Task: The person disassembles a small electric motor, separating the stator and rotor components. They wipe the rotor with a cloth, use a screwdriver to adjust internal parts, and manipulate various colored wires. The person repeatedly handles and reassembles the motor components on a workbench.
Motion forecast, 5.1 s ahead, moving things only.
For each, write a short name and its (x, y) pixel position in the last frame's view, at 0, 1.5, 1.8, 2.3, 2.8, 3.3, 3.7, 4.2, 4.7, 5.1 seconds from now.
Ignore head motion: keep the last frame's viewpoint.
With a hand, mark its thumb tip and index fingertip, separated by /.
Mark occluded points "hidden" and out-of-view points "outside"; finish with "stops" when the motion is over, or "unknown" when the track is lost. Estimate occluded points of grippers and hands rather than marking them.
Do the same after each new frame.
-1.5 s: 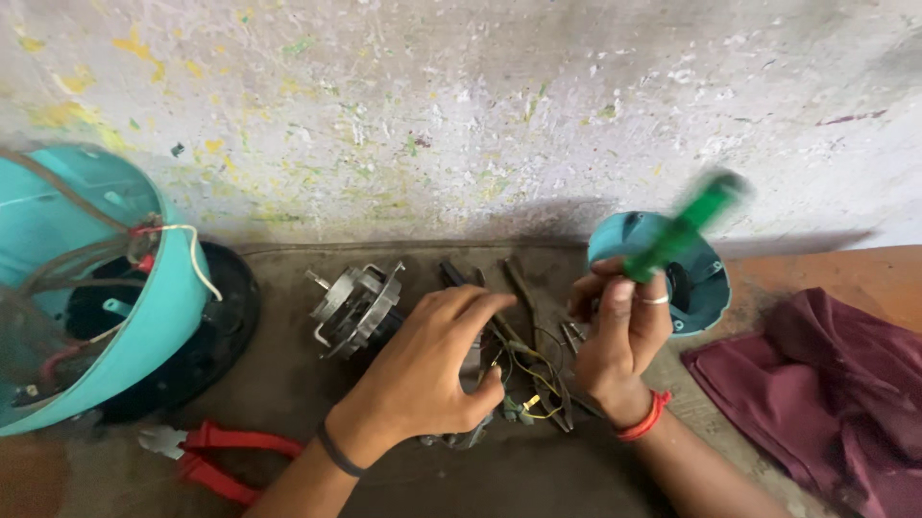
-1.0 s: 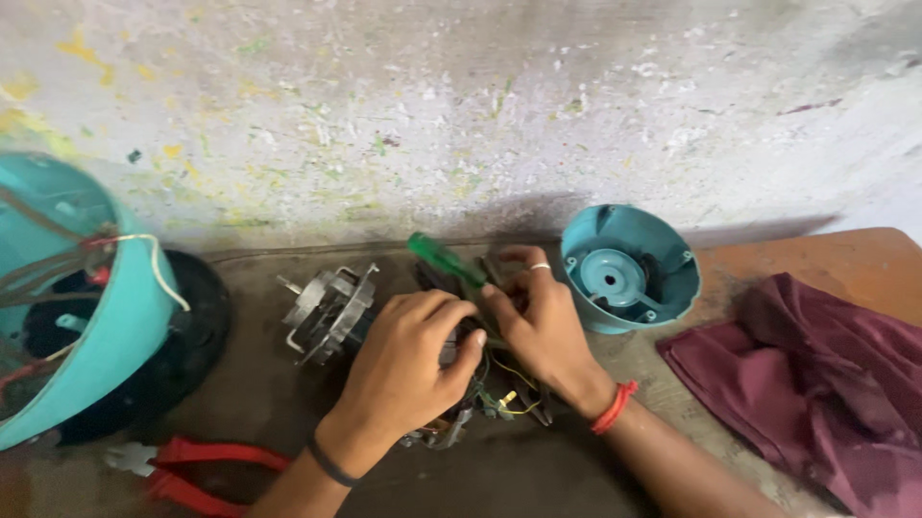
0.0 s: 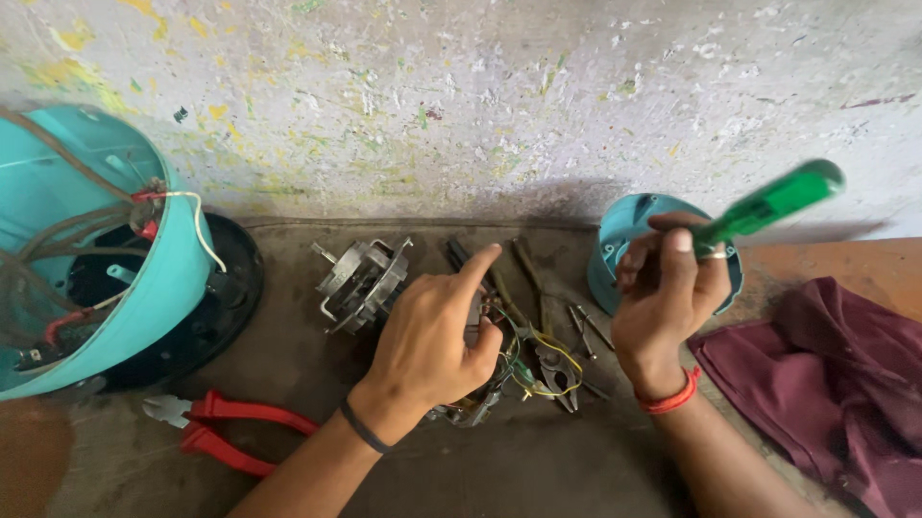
green-handled screwdriver: (715, 232) (475, 489) (492, 504) stops
grey motor stator with colored wires: (484, 328) (478, 319) (476, 322) (487, 330) (536, 288) (588, 262) (599, 253) (599, 236) (620, 238) (609, 234)
metal motor end bracket with brass brush holders: (468, 407) (468, 407) (468, 407) (468, 407) (468, 407) (468, 407) (473, 407) (509, 383) stops
left hand: (484, 323)/(490, 247) (493, 343)/(505, 270) (488, 326)/(498, 245) (475, 309)/(493, 238) (477, 345)/(492, 244) (500, 386)/(510, 287) (447, 453)/(498, 335) (509, 374)/(528, 295) (491, 401)/(522, 282) (529, 388)/(539, 296)
right hand: (679, 234)/(658, 222) (471, 517)/(459, 478) (506, 339)/(507, 302) (491, 387)/(483, 287) (554, 315)/(535, 245) (663, 230)/(584, 227) (672, 218)/(584, 226) (680, 213)/(601, 200) (681, 238)/(598, 196) (688, 224)/(587, 195)

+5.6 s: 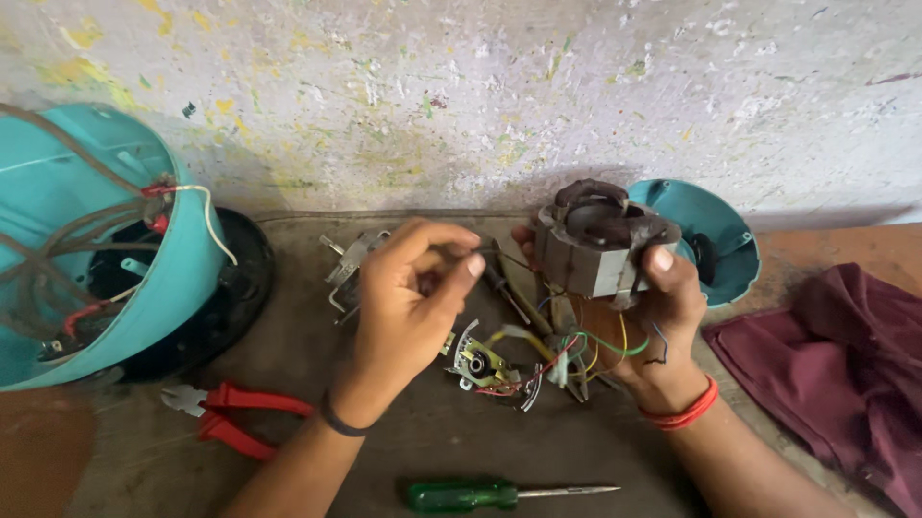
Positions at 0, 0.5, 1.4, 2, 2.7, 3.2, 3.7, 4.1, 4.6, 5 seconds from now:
grey motor stator with colored wires: (602, 242) (640, 249) (584, 247) (576, 236) (549, 270) (602, 240) (696, 218) (699, 214) (657, 213) (645, 204)
left hand: (482, 259)/(475, 243) (502, 310)/(488, 308) (540, 350)/(527, 259) (523, 313)/(549, 368) (528, 383)/(568, 334) (512, 454)/(546, 422) (472, 292)/(500, 266) (552, 372)/(561, 339) (485, 269)/(487, 315) (517, 311)/(517, 299)
right hand: (658, 250)/(574, 199) (678, 284)/(650, 218) (653, 255)/(577, 209) (643, 224)/(561, 215) (560, 320)/(565, 224) (594, 288)/(645, 206) (681, 261)/(761, 198) (689, 260)/(764, 203) (701, 229)/(670, 173) (716, 201)/(634, 166)

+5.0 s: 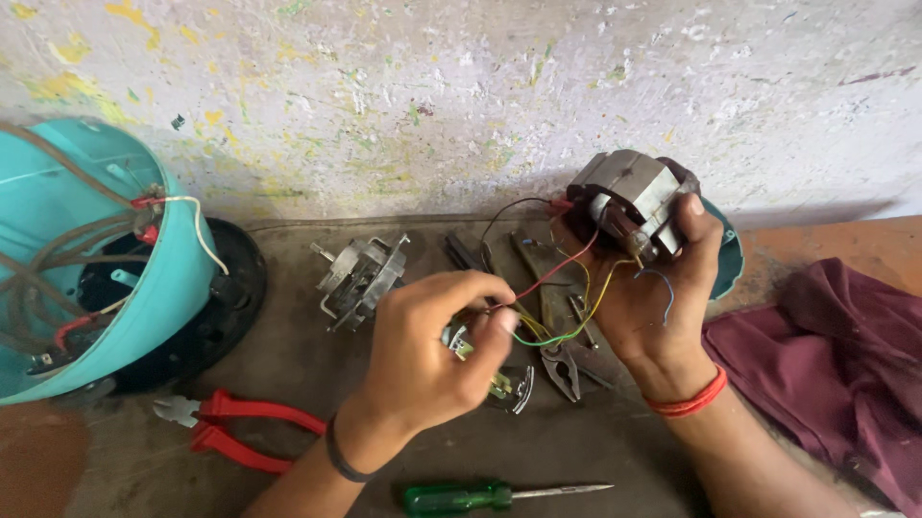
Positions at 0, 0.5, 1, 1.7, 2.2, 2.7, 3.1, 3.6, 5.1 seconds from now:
grey motor stator with colored wires: (631, 203) (616, 214) (599, 227) (602, 227) (591, 235) (572, 247) (577, 247) (570, 257) (658, 212)
left hand: (508, 311)/(508, 298) (560, 353)/(539, 319) (522, 297)/(508, 294) (489, 311)/(491, 297) (509, 307)/(482, 300) (521, 318)/(480, 291) (507, 306)/(485, 265) (514, 307)/(476, 228) (495, 339)/(509, 284)
right hand: (699, 198)/(620, 166) (670, 217)/(601, 178) (646, 226)/(582, 194) (639, 236)/(590, 194) (628, 246)/(577, 200) (610, 264)/(588, 226) (623, 263)/(557, 217) (613, 276)/(581, 236) (703, 221)/(663, 172)

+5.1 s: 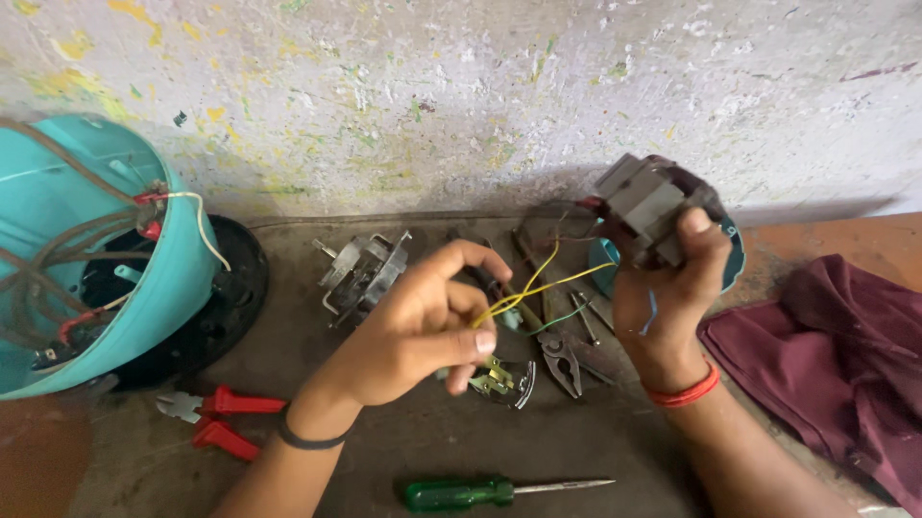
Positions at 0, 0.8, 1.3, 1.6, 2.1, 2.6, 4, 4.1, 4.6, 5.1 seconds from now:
grey motor stator with colored wires: (654, 210) (659, 194) (655, 194) (641, 198) (633, 201) (645, 194) (609, 204) (598, 208) (570, 227) (571, 224)
left hand: (492, 336)/(507, 281) (566, 398)/(589, 382) (509, 331)/(518, 309) (556, 335)/(539, 287) (510, 332)/(512, 329) (491, 316)/(461, 305) (566, 375)/(561, 350) (528, 319)/(519, 296) (530, 343)/(536, 318) (497, 299)/(491, 256)
right hand: (698, 218)/(658, 170) (745, 185)/(647, 154) (738, 186)/(641, 156) (723, 189)/(627, 162) (710, 189)/(614, 167) (721, 180)/(626, 161) (679, 183)/(576, 200) (665, 187)/(561, 207) (630, 201)/(538, 236) (633, 201)/(547, 223)

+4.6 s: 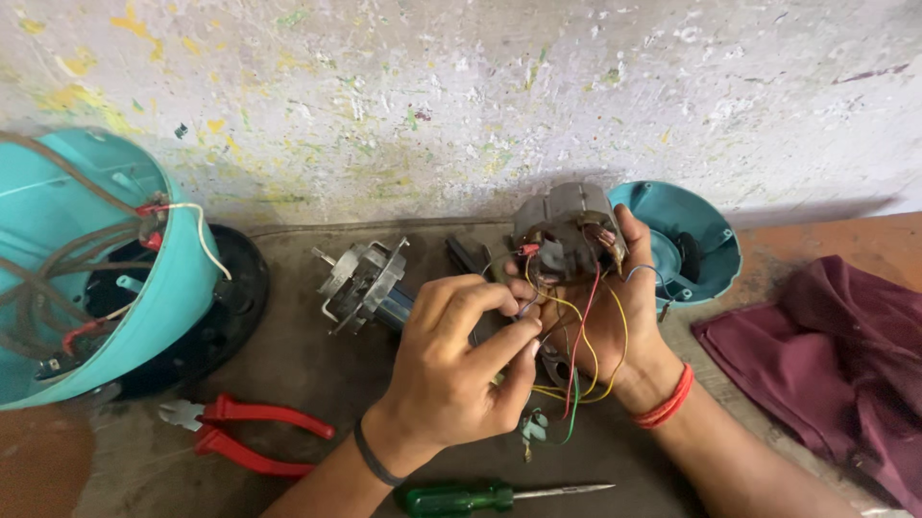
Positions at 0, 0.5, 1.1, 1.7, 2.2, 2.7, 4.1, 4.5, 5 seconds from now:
grey motor stator with colored wires: (568, 232) (569, 228) (578, 225) (610, 210) (722, 209) (586, 240) (586, 217) (571, 231) (622, 219)
left hand: (527, 348)/(533, 324) (494, 304)/(487, 261) (434, 268)/(442, 237) (482, 305)/(483, 234) (507, 317)/(497, 306) (507, 311)/(462, 275) (525, 373)/(472, 231) (495, 304)/(456, 236) (464, 278)/(457, 255)
right hand: (627, 205)/(535, 240) (630, 205)/(544, 227) (638, 201)/(557, 217) (678, 192)/(588, 198) (762, 256)/(736, 170) (624, 271)/(616, 211) (641, 206)/(561, 188) (599, 228)/(556, 205) (649, 230)/(616, 180)

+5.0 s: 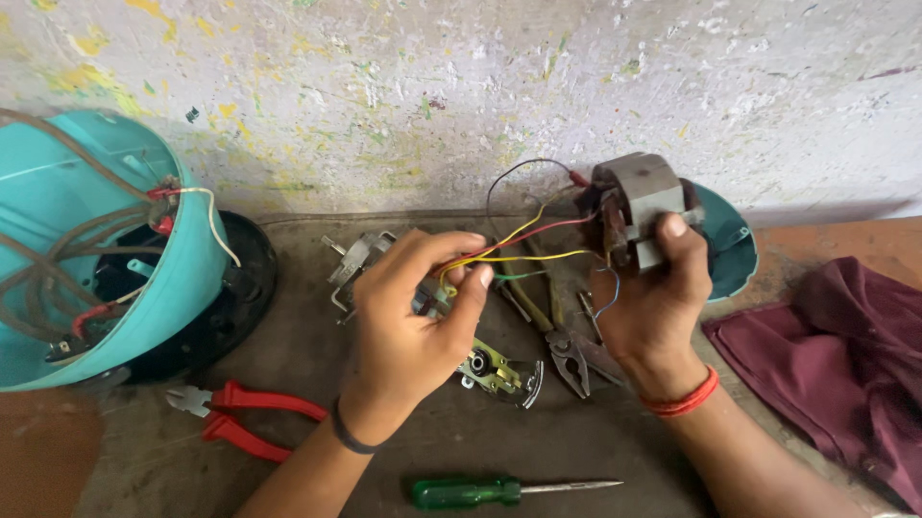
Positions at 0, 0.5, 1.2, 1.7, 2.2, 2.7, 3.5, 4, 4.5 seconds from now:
grey motor stator with colored wires: (640, 211) (654, 211) (656, 211) (599, 234) (602, 279) (555, 308) (581, 303) (579, 290) (568, 286)
metal motor end bracket with brass brush holders: (493, 368) (493, 368) (493, 368) (493, 368) (493, 368) (479, 358) (502, 359) (471, 299) (486, 291)
left hand: (479, 268)/(473, 245) (461, 243)/(457, 250) (466, 245)/(458, 245) (514, 487)/(523, 494) outside (434, 381)/(444, 324) (480, 367)/(505, 313) (502, 328)/(492, 272) (499, 291)/(477, 255)
right hand: (668, 223)/(634, 171) (686, 232)/(652, 169) (691, 229)/(652, 177) (641, 252)/(604, 219) (641, 310)/(582, 235) (567, 358)/(568, 269) (569, 347)/(614, 264) (577, 326)/(602, 253) (584, 306)/(570, 256)

